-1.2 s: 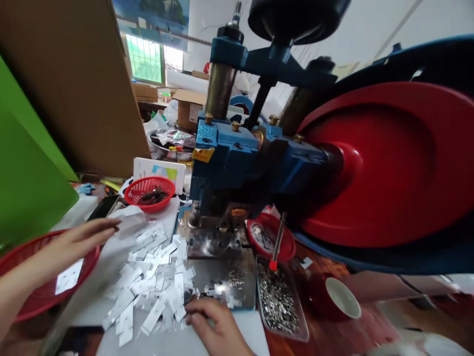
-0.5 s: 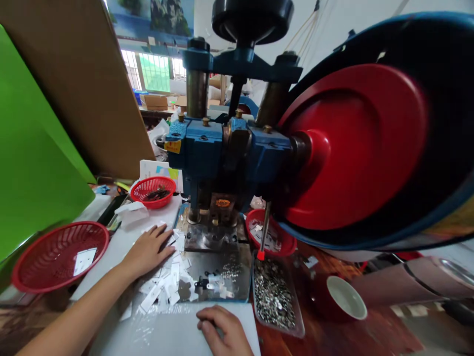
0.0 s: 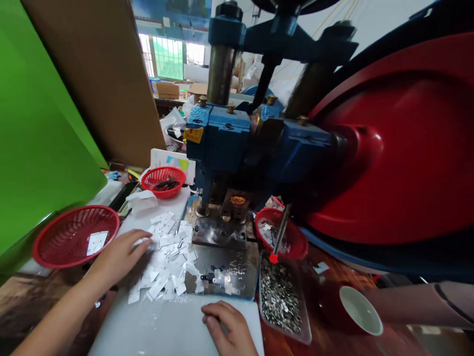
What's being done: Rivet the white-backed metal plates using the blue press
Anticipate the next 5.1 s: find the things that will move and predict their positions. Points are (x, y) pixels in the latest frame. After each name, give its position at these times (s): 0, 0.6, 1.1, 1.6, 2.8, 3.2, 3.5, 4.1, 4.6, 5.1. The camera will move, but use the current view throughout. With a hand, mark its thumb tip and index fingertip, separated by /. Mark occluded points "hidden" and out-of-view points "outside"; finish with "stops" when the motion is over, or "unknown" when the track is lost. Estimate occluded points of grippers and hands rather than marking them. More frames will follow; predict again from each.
white-backed metal plate: hidden hidden hidden (154, 269) (160, 265) (104, 232) (99, 237) stops
white-backed metal plate: hidden hidden hidden hidden hidden (132, 286) (132, 286) (141, 275) (166, 290) (173, 287)
left hand: (150, 244)/(153, 240) (138, 270)/(134, 267) (129, 250)/(131, 237) (135, 274)/(142, 270) (162, 268)/(160, 267) (110, 237)/(108, 230) (134, 289)/(127, 272) (138, 286)/(139, 285) (157, 270)/(170, 278) (165, 282)/(169, 265)
right hand: (207, 317)/(199, 311) (204, 318)/(198, 314) (151, 284)/(157, 277) (158, 275)/(157, 274) (165, 309)/(159, 306) (164, 310)/(159, 309) (164, 311)/(158, 310) (168, 302)/(161, 301) (181, 277)/(175, 275) (185, 285)/(180, 272)

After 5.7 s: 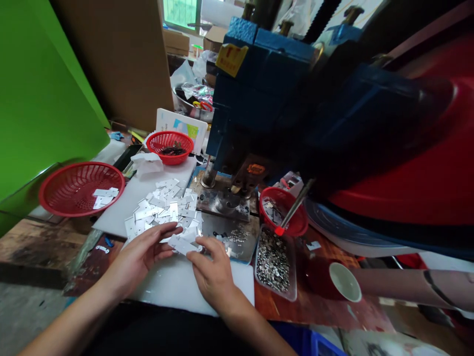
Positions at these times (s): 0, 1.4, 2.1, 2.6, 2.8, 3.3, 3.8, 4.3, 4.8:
white-backed metal plate: (184, 245) (167, 270) stops
white-backed metal plate: hidden (128, 229) (171, 240) (179, 237) (181, 236) (186, 231) (189, 236) (191, 237) hidden
white-backed metal plate: hidden hidden hidden hidden hidden (150, 220) (169, 218) (160, 223) (192, 236)
left hand: (161, 229)/(174, 223) (137, 232)/(130, 220) (164, 231)/(165, 223) (142, 225)/(136, 223) (151, 225)/(144, 223) (150, 217)/(150, 210) (159, 212)/(166, 207) (150, 204)/(178, 205) (189, 218)/(201, 226)
right hand: (200, 257)/(185, 254) (182, 270)/(176, 266) (182, 236)/(173, 239) (181, 244)/(182, 231) (184, 243)/(185, 230) (189, 240)/(190, 229) (192, 244)/(193, 232) (196, 245)/(195, 234) (216, 235)/(209, 223)

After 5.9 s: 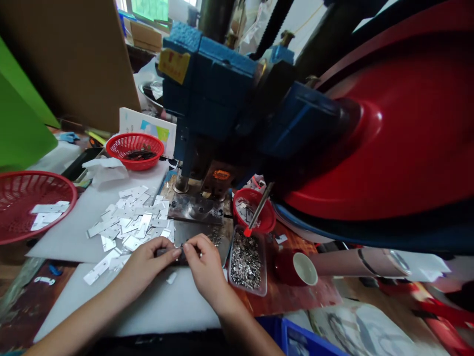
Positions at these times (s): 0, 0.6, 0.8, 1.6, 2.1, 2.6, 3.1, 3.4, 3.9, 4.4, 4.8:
white-backed metal plate: (175, 253) (169, 264) (169, 267) (196, 209) (202, 197) (201, 201) stops
left hand: (183, 250)/(177, 254) (166, 266)/(166, 259) (164, 270)/(165, 264) (191, 208)/(192, 206) (200, 197)/(204, 194) (197, 210)/(198, 207) (194, 238)/(194, 239) (189, 230)/(190, 225) (184, 232)/(184, 230) (186, 227)/(186, 226) (188, 207)/(188, 205)
right hand: (187, 243)/(183, 252) (219, 236)/(213, 236) (214, 232)/(210, 234) (209, 204)/(203, 199) (209, 201)/(207, 193) (223, 213)/(219, 207) (245, 231)/(240, 227) (233, 232)/(228, 230) (221, 223)/(217, 220) (220, 222)/(216, 222) (206, 200)/(203, 199)

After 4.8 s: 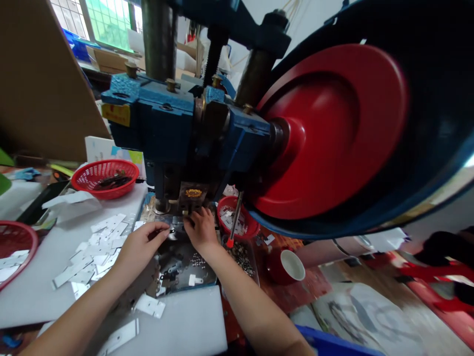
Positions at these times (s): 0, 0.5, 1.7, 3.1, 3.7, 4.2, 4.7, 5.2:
white-backed metal plate: (180, 220) (177, 220) (182, 217) (228, 213) hidden hidden hidden hidden
white-backed metal plate: hidden hidden hidden (130, 322) (161, 271) (167, 243) (181, 216) (182, 220)
left hand: (168, 230)/(169, 227) (172, 217)/(172, 217) (177, 216)/(180, 211) (133, 327)/(136, 315) (159, 275)/(163, 258) (164, 253)/(166, 237) (180, 217)/(182, 214) (176, 221)/(178, 215)
right hand: (187, 218)/(184, 218) (182, 226)/(180, 222) (182, 227)/(181, 220) (225, 220)/(222, 217) (194, 240)/(188, 242) (188, 216)/(184, 217) (190, 218)/(188, 212) (198, 236)/(194, 236)

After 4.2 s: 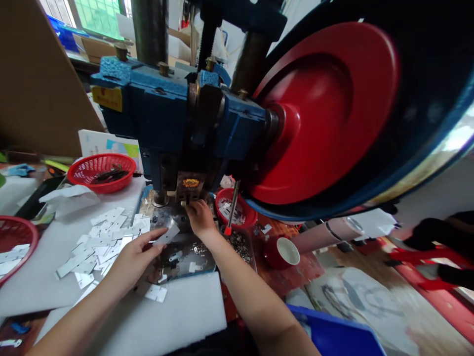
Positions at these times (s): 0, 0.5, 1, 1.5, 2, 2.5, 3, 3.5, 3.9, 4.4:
white tissue: (68, 199) (68, 199) (68, 199) (68, 199) (68, 199) (91, 208) (169, 253) (169, 259) (172, 268) (168, 266)
white-backed metal plate: (167, 233) (180, 208) (181, 211) (188, 268) (173, 267) (171, 262) (173, 261) (177, 261) (177, 268) (180, 253)
left hand: (165, 243)/(167, 228) (179, 209)/(181, 206) (175, 213)/(177, 207) (178, 272)/(183, 268) (132, 263)/(137, 260) (85, 220)/(84, 208) (155, 261)/(165, 249) (162, 257)/(173, 249) (170, 265)/(171, 259) (163, 256)/(162, 240)
right hand: (187, 208)/(183, 209) (189, 210)/(187, 205) (198, 226)/(193, 227) (195, 268)/(193, 264) (178, 271)/(182, 269) (177, 260)/(183, 259) (173, 258)/(182, 257) (176, 264)/(178, 260) (173, 272)/(162, 271) (185, 256)/(181, 258)

